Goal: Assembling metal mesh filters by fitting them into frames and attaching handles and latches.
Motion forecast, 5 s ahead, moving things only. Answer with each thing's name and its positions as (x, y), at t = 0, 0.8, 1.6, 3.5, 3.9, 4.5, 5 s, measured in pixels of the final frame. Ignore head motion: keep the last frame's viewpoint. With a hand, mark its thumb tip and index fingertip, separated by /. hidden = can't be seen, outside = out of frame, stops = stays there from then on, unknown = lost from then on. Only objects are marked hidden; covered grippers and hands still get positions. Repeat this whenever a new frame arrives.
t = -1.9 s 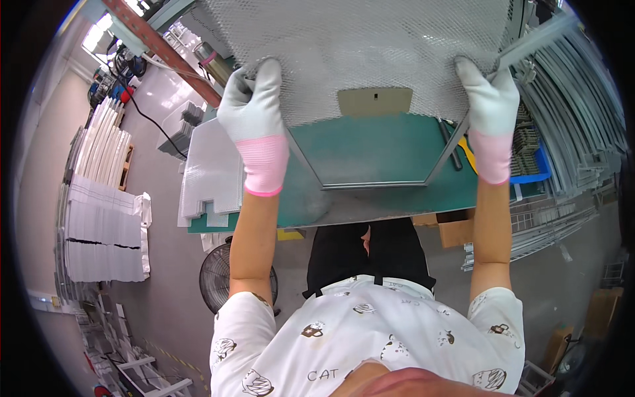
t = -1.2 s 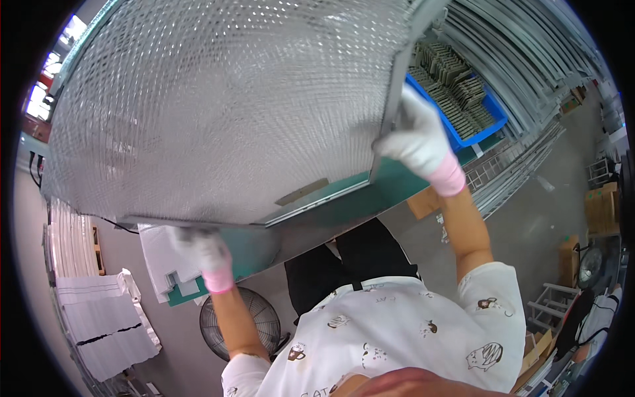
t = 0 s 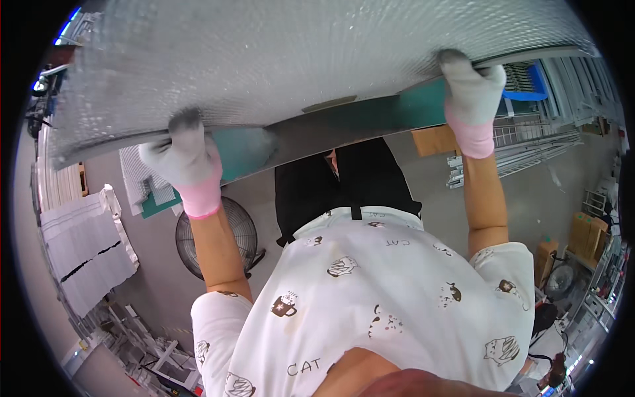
framed metal mesh filter: (313, 55) (316, 61) (368, 213) (355, 188) (292, 49) (303, 7) (286, 21)
left hand: (174, 115)/(175, 120) (167, 59)/(160, 48) (276, 136)/(288, 124) (187, 287)/(144, 261) (148, 118)/(141, 108) (135, 19)/(144, 20) unknown
right hand: (426, 70)/(430, 49) (435, 19)/(436, 13) (387, 105)/(374, 102) (489, 170)/(465, 151) (475, 3)/outside unknown

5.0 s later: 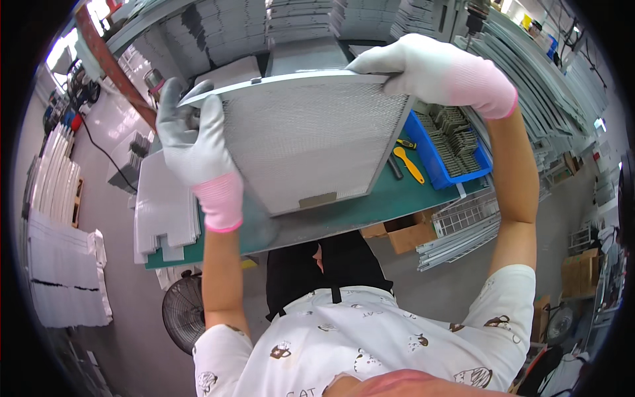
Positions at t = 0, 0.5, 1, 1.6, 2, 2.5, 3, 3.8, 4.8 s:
framed metal mesh filter: (310, 144) (297, 147) (295, 147) (300, 148) (296, 156) (301, 154) (298, 146) (298, 149) (228, 156)
left hand: (216, 92)/(179, 81) (218, 110)/(191, 99) (196, 108)/(197, 94) (196, 102)/(195, 89) (192, 101)/(204, 78) (197, 106)/(214, 95) (215, 105)/(205, 87) (193, 105)/(195, 86) (219, 111)/(212, 86)
right hand: (388, 84)/(354, 66) (330, 93)/(322, 82) (259, 87)/(242, 76) (275, 87)/(268, 86) (263, 83)/(247, 65) (300, 88)/(278, 60) (278, 89)/(263, 86) (260, 91)/(243, 89) (269, 151)/(243, 123)

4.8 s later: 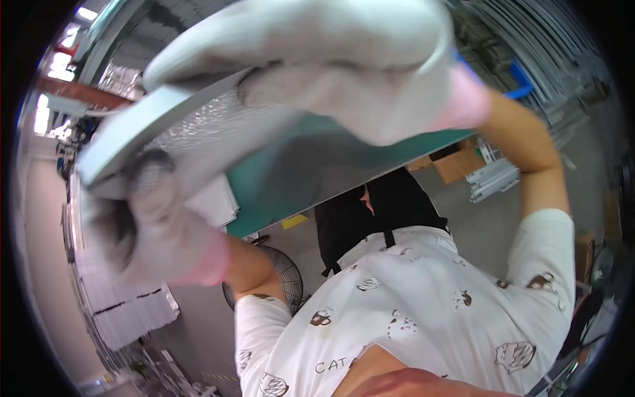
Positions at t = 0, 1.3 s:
framed metal mesh filter: (218, 129) (232, 104)
left hand: (199, 83)/(183, 60) (307, 40)/(270, 35)
right hand: (260, 107)/(202, 88) (388, 71)/(381, 42)

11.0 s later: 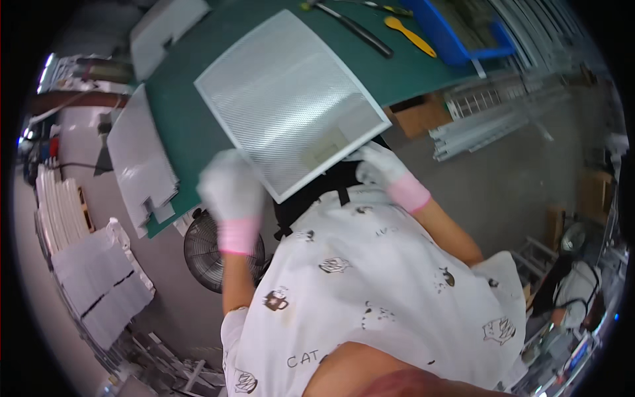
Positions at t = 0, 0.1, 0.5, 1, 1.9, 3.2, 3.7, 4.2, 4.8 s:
framed metal mesh filter: (291, 104) (290, 101) (269, 94) (256, 84) (256, 84) (291, 6) hidden hidden hidden
black-handled mallet: (349, 25) (349, 25) (349, 25) (339, 20) (378, 30) hidden (385, 28) stops
left hand: (252, 172)/(246, 159) (148, 184)/(133, 183) (144, 200)/(138, 202) (144, 202)/(140, 201) (146, 206)/(135, 204) (143, 205)/(141, 202) (153, 206)/(147, 200) (150, 217)/(141, 216) (151, 212)/(132, 212)
right hand: (366, 144)/(350, 151) (344, 147)/(338, 156) (351, 138)/(342, 137) (351, 63)/(360, 55) (378, 68)/(376, 43) (505, 113)/(493, 86) unknown

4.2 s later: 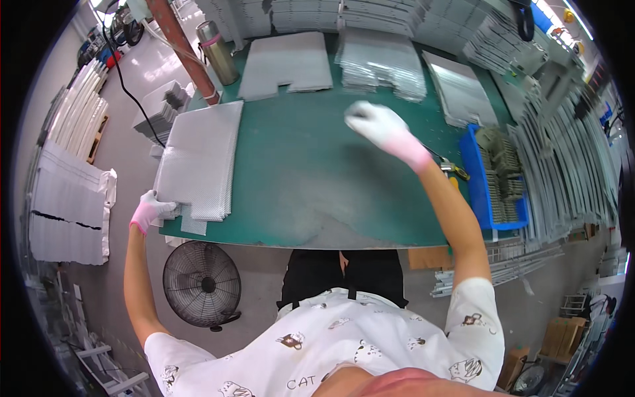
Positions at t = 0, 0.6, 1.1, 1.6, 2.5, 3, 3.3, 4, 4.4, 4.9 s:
notched metal mesh sheet: (200, 159) (200, 159) (164, 133) (338, 168) (334, 177) stops
notched metal mesh sheet: (287, 64) (288, 60) (288, 35) (305, 25) (275, 45) (286, 59) (285, 54) (286, 59) (287, 62) (340, 136)
left hand: (174, 205)/(163, 195) (180, 202)/(160, 186) (136, 169)/(117, 151) (318, 221)/(286, 202) (237, 92)/(213, 84) (252, 69)/(245, 67) (248, 61)/(249, 57) (197, 111)/(200, 111) (239, 46)/(243, 43) (284, 127)/(284, 119)
right hand: (356, 121)/(358, 118) (326, 56)/(333, 53) outside outside (334, 22)/(334, 13) (322, 56)/(323, 56) (319, 51)/(330, 46) (338, 48)/(340, 48) (345, 25)/(341, 27) (400, 127)/(402, 113)

